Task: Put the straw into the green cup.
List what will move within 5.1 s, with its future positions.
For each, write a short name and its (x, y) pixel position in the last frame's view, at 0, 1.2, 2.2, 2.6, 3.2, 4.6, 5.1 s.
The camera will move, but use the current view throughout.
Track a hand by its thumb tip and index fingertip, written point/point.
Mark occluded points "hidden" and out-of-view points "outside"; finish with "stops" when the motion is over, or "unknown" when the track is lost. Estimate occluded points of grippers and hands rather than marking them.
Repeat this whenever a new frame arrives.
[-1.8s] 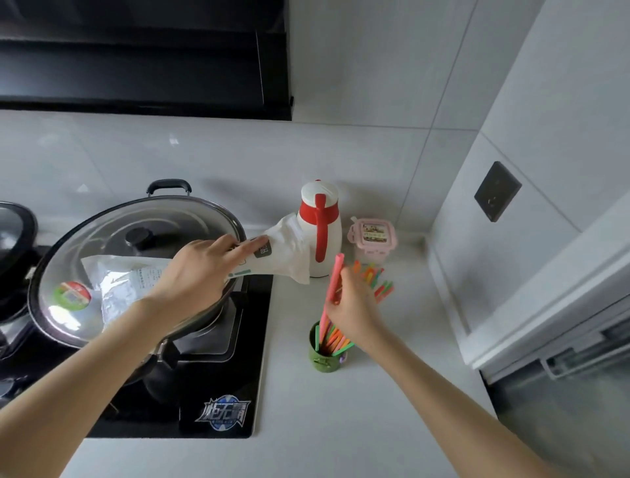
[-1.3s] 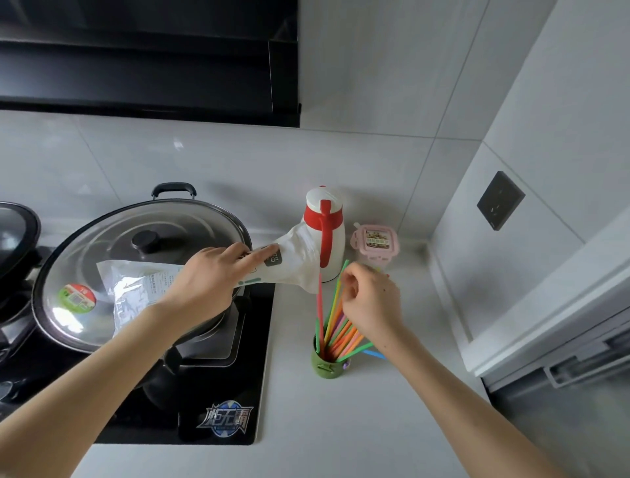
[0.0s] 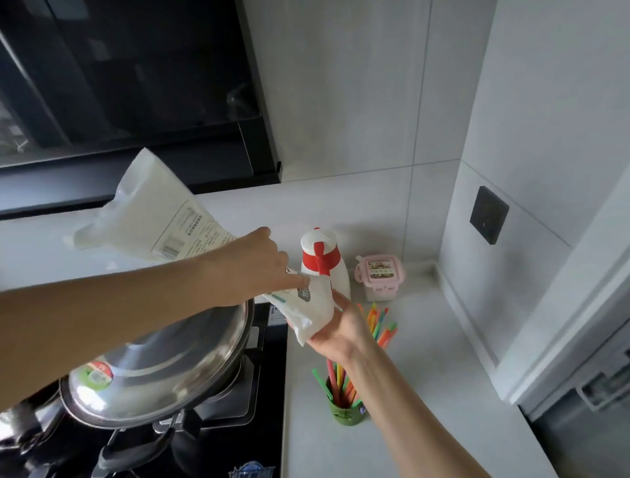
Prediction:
white plastic straw wrapper: (202, 241) (254, 302) (181, 335) (187, 338) (204, 320) (214, 280) (218, 214)
bunch of pink, yellow and green straws: hidden (382, 280) (434, 280) (341, 349) (336, 359) hidden hidden
left hand: (269, 272)/(322, 272) (256, 316)/(289, 269) (183, 333)/(218, 291) (207, 329)/(227, 297) (214, 318)/(241, 281) (284, 297)/(310, 243) (286, 271)/(344, 263)
right hand: (319, 287)/(298, 284) (341, 258)/(339, 260) (465, 204)/(470, 252) (322, 305)/(335, 331) (340, 282)/(328, 291) (344, 283)/(322, 291) (319, 285)/(302, 283)

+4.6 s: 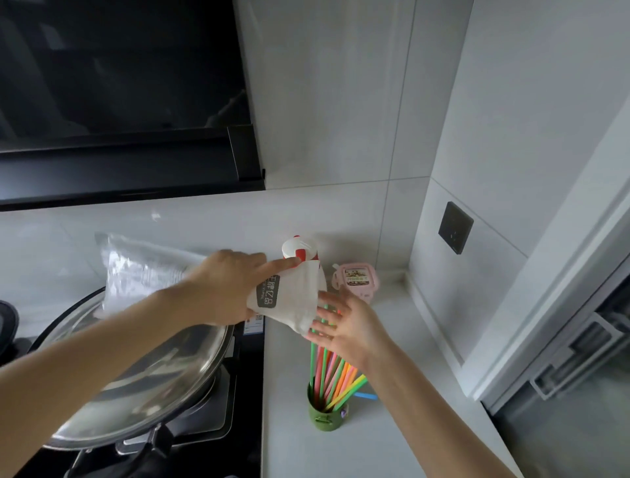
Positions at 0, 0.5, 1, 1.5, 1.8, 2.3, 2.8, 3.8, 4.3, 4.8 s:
white plastic straw wrapper: (207, 284) (213, 217) (183, 196) (169, 278) (194, 301) (158, 318) (163, 326) (173, 312) (141, 326) (134, 334)
thick purple straw: hidden hidden (305, 310) (335, 267) (366, 266) (353, 338) (293, 374) stops
thin yellow straw: hidden hidden (297, 316) (334, 273) (365, 270) (350, 346) (325, 366) (299, 347) stops
thin pink straw: hidden hidden hidden hidden hidden hidden hidden (344, 285) (336, 353) (324, 372)
left hand: (276, 301)/(305, 248) (278, 275)/(335, 268) (262, 257)/(320, 238) (208, 281)/(246, 269) (223, 303)/(259, 287) (210, 306)/(236, 282) (203, 328)/(236, 296) (220, 307)/(247, 277) (223, 323)/(226, 283) (219, 316)/(213, 280)
right hand: (332, 287)/(311, 296) (307, 290)/(290, 288) (305, 288)/(281, 298) (380, 261)/(376, 265) (403, 238)/(382, 251) (363, 292)/(361, 313) (326, 331)/(323, 316) (396, 273)/(387, 279) (344, 309)/(346, 316) (347, 342)/(342, 351)

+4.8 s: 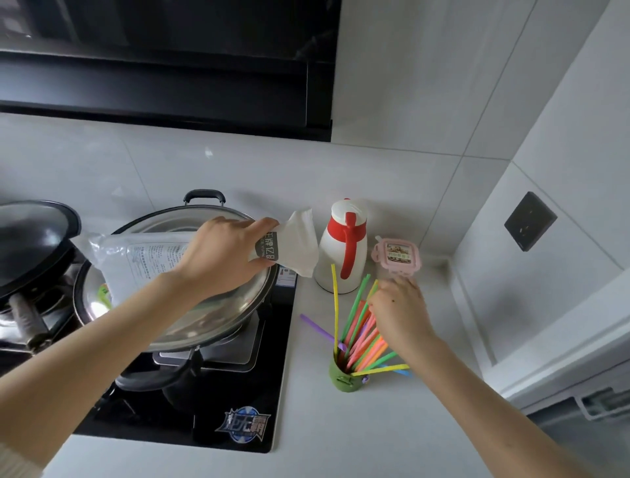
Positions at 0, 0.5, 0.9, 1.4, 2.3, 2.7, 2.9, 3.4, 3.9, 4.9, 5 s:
white plastic straw wrapper: (192, 258) (159, 259) (147, 265) (168, 266) (182, 267) (182, 260) (189, 256) (198, 250) (193, 258) (211, 270) (223, 271)
thick purple straw: (323, 332) (332, 339) (313, 320) (288, 406) (293, 427) (295, 384) (328, 339) (335, 317) (414, 259) (348, 330) (348, 330)
thin yellow straw: (336, 307) (336, 307) (336, 307) (345, 367) outside (320, 426) (339, 368) (358, 332) (366, 335) hidden hidden
left hand: (271, 260)/(271, 223) (243, 250)/(239, 217) (230, 253)/(226, 221) (248, 256)/(246, 224) (262, 256)/(261, 228) (262, 247)/(257, 217) (265, 245)/(263, 214) (278, 241)/(277, 210) (272, 248)/(272, 217) (283, 267)/(284, 235) (294, 273)/(295, 236)
right hand: (391, 314)/(385, 321) (303, 357)/(306, 359) (310, 316)/(311, 314) (320, 328)/(314, 326) (335, 424)/(335, 434) (328, 355)/(325, 364) (363, 307)/(358, 308) (369, 285)/(363, 283) (391, 273)/(396, 277) (359, 289)/(369, 276) (341, 281)/(349, 269)

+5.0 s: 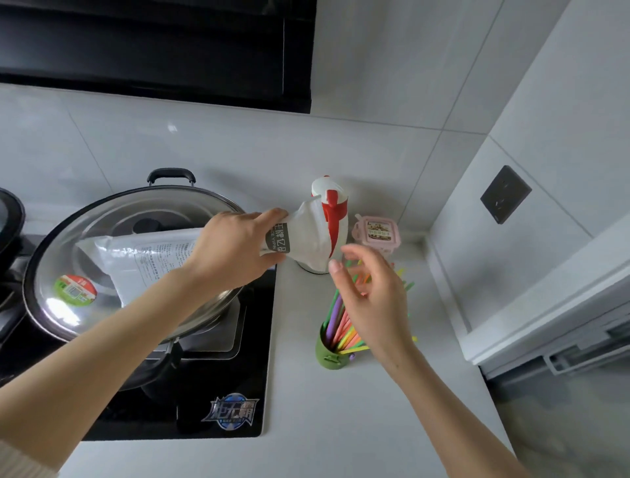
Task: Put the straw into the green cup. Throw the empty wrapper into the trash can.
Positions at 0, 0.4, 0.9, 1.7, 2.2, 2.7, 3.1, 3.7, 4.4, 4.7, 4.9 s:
white plastic straw wrapper: (202, 256) (280, 304) outside outside outside outside outside (362, 394) (372, 182) (301, 190) (214, 206)
thick green straw: hidden hidden hidden hidden outside outside outside (279, 371) (394, 330) (406, 298) (429, 277)
left hand: (280, 255)/(280, 216) (349, 280)/(343, 241) outside/(438, 477) outside outside outside outside (418, 423)/(413, 353) (403, 291)/(443, 280) (362, 276)/(411, 237) (321, 272)/(351, 216)
right hand: (333, 261)/(339, 249) (387, 276)/(399, 279) outside outside outside outside outside (450, 387)/(448, 390) (423, 322)/(405, 319) (458, 320)/(457, 322) (523, 291)/(517, 296)

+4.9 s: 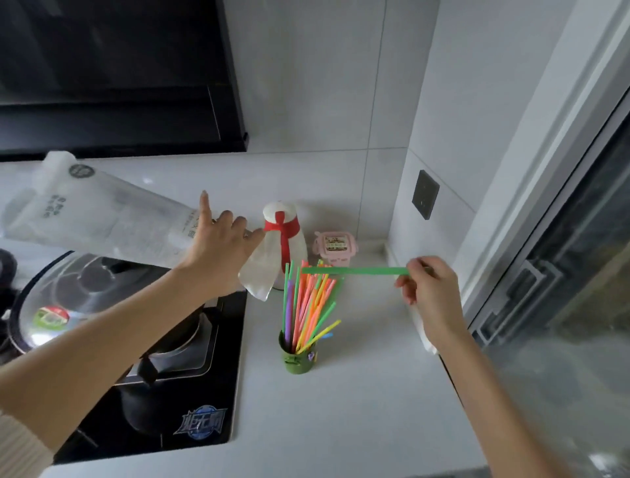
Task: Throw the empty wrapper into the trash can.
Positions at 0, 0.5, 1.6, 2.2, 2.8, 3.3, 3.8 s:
white plastic straw wrapper: (143, 227) (112, 265) outside outside outside outside outside
thick green straw: (359, 271) (300, 322) (291, 286) (291, 286) hidden hidden hidden
left hand: (244, 272)/(265, 223) (200, 289)/(221, 235) outside outside outside outside outside
right hand: (411, 263)/(406, 268) (293, 295)/(302, 301) outside outside outside outside outside

